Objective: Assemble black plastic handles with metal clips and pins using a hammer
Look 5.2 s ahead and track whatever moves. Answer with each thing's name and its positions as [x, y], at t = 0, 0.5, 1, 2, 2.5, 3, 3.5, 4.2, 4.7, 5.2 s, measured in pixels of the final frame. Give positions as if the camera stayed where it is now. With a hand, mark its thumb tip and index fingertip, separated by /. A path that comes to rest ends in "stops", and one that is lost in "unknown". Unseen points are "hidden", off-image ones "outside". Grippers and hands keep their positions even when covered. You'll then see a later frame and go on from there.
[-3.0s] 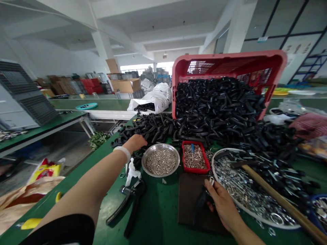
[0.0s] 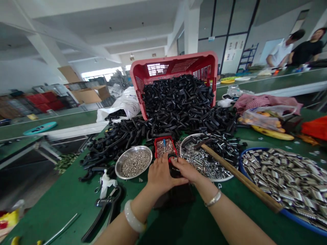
wooden-handled hammer: [232, 170] [232, 170] [232, 170] [232, 170] [232, 170] [232, 170] [232, 170] [217, 173] [209, 183] [221, 163]
black handle with metal fitting: [175, 170] [172, 177] [172, 182] [172, 183] [172, 184] [173, 184] [171, 183] [172, 179] [172, 179] [171, 184]
curved black plastic handle: [171, 162] [170, 166] [170, 167] [168, 169] [172, 170] [174, 170] [173, 169] [172, 168] [173, 168] [165, 169]
left hand: [186, 178]/[168, 154] [177, 189]/[170, 159] [175, 170]/[172, 156] [164, 160]/[164, 164] [171, 168]/[169, 170] [173, 171]/[170, 171] [177, 196]/[172, 170] [178, 193]/[174, 163] [177, 194]/[174, 164] [176, 191]/[171, 171]
right hand: [170, 158]/[167, 159] [170, 161]/[169, 163] [166, 151]/[168, 148] [181, 166]/[182, 169] [180, 169]/[182, 171] [180, 170]/[181, 170] [191, 173]/[183, 166] [217, 183]/[212, 169] [221, 204]/[211, 181] [219, 164]/[216, 159]

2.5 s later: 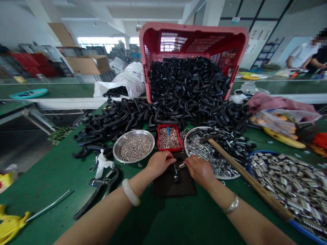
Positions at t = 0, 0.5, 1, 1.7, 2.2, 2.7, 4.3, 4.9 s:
wooden-handled hammer: [241, 171] [241, 171] [241, 171] [227, 173] [217, 182] [230, 162] [240, 170] [240, 170]
black handle with metal fitting: [175, 176] [175, 176] [174, 175] [175, 171] [175, 170] [174, 176] [167, 167] [152, 176]
curved black plastic handle: [177, 161] [178, 161] [179, 161] [178, 160] [178, 160] [169, 160] [170, 182] [167, 185]
left hand: [175, 160]/[173, 161] [177, 162]/[173, 162] [179, 189]/[176, 162] [181, 186]/[178, 155] [180, 186]/[178, 155] [178, 184]/[175, 162] [172, 169]/[171, 163] [163, 170]/[162, 166]
right hand: [185, 162]/[186, 164] [185, 163]/[185, 163] [196, 167]/[188, 159] [230, 184]/[223, 168] [231, 206]/[222, 181] [230, 164]/[226, 157] [179, 165]/[178, 161] [182, 160]/[179, 162]

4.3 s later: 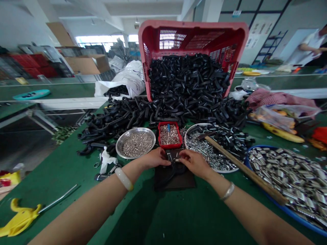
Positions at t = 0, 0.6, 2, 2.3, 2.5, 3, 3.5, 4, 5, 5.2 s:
black handle with metal fitting: [168, 162] [153, 170] hidden [159, 174] [161, 167] [162, 164] [162, 161] [164, 158] [167, 155] [167, 156]
curved black plastic handle: [171, 176] [168, 179] hidden [153, 166] [168, 165] [175, 168] [171, 172] stops
blue-handled awl: [168, 129] [168, 129] [168, 129] [168, 129] [168, 129] [168, 129] [168, 129] [168, 129] [171, 125] [185, 141]
left hand: [172, 164]/[171, 158] [164, 164]/[163, 162] unknown
right hand: [180, 160]/[179, 157] [182, 156]/[180, 158] [167, 155]/[163, 155] [167, 153]/[162, 152] [170, 153]/[166, 150] [181, 160]/[180, 146] [179, 161]/[177, 156] [185, 169]/[183, 158] [170, 130]/[170, 128] [179, 144]/[179, 142]

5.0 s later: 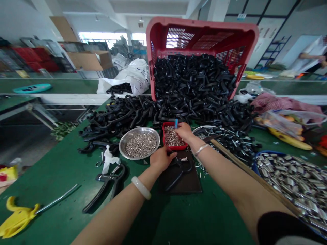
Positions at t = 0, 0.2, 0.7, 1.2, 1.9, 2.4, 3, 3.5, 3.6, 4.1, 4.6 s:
black handle with metal fitting: [172, 157] [172, 157] [173, 159] [172, 159] [166, 165] [166, 165] [166, 165] [175, 166] stops
blue-handled awl: [176, 125] [193, 143] [194, 154] [196, 149] [173, 130] stops
left hand: [176, 153]/[170, 152] [175, 153]/[171, 153] [175, 154]/[171, 153] [175, 154]/[171, 152] [149, 151]/[148, 149] [143, 147]/[143, 147] [152, 147]/[153, 146] [175, 158]/[175, 157] stops
right hand: [175, 131]/[175, 129] [186, 146]/[186, 144] [184, 157]/[186, 156] [187, 153]/[190, 152] [171, 135]/[172, 135] unknown

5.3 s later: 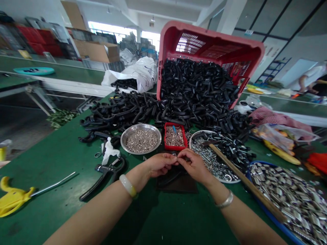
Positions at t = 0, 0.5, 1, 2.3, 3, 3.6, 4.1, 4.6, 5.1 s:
wooden-handled hammer: [240, 176] [240, 176] [240, 176] [240, 176] [240, 176] [234, 175] [227, 187] [239, 182] [221, 191]
black handle with metal fitting: [169, 171] [169, 171] [164, 164] [186, 165] [190, 165] [188, 171] [185, 174] [181, 173] [176, 170]
curved black plastic handle: [172, 178] [172, 178] [171, 177] [175, 177] [178, 176] [186, 174] [185, 174] [184, 174] [183, 173]
left hand: [180, 159]/[176, 162] [173, 155]/[172, 156] [166, 160]/[168, 158] [179, 160]/[178, 161] [177, 164]/[180, 162] [179, 181]/[182, 165] [176, 178]/[181, 165] [174, 177]/[180, 165] [173, 176]/[180, 165]
right hand: [179, 158]/[178, 158] [180, 159]/[179, 161] [181, 164]/[179, 164] [190, 179]/[183, 169] [200, 174]/[194, 164] [234, 187]/[228, 175] [247, 226]/[238, 192] [256, 229]/[248, 193] [245, 227]/[231, 193]

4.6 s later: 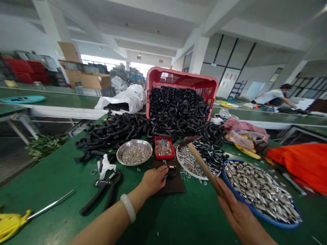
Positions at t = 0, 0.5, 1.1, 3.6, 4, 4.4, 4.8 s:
wooden-handled hammer: [207, 171] [198, 181] [189, 176] [228, 180] stops
black handle with metal fitting: [167, 169] [163, 168] [161, 170] [176, 166] [171, 167] [181, 160] [185, 158]
curved black plastic handle: [171, 175] [170, 175] [169, 174] [176, 173] [169, 178] [175, 169] [176, 168]
silver metal clip: hidden hidden hidden hidden [242, 162] [205, 172] [206, 171]
left hand: [164, 180]/[168, 170] [163, 180]/[169, 169] [163, 179]/[160, 164] [172, 175]/[176, 170] [177, 170]/[174, 167] [182, 163]/[181, 163] [183, 160]/[183, 158]
right hand: [218, 198]/[213, 177] [211, 198]/[203, 181] [202, 197]/[197, 178] unknown

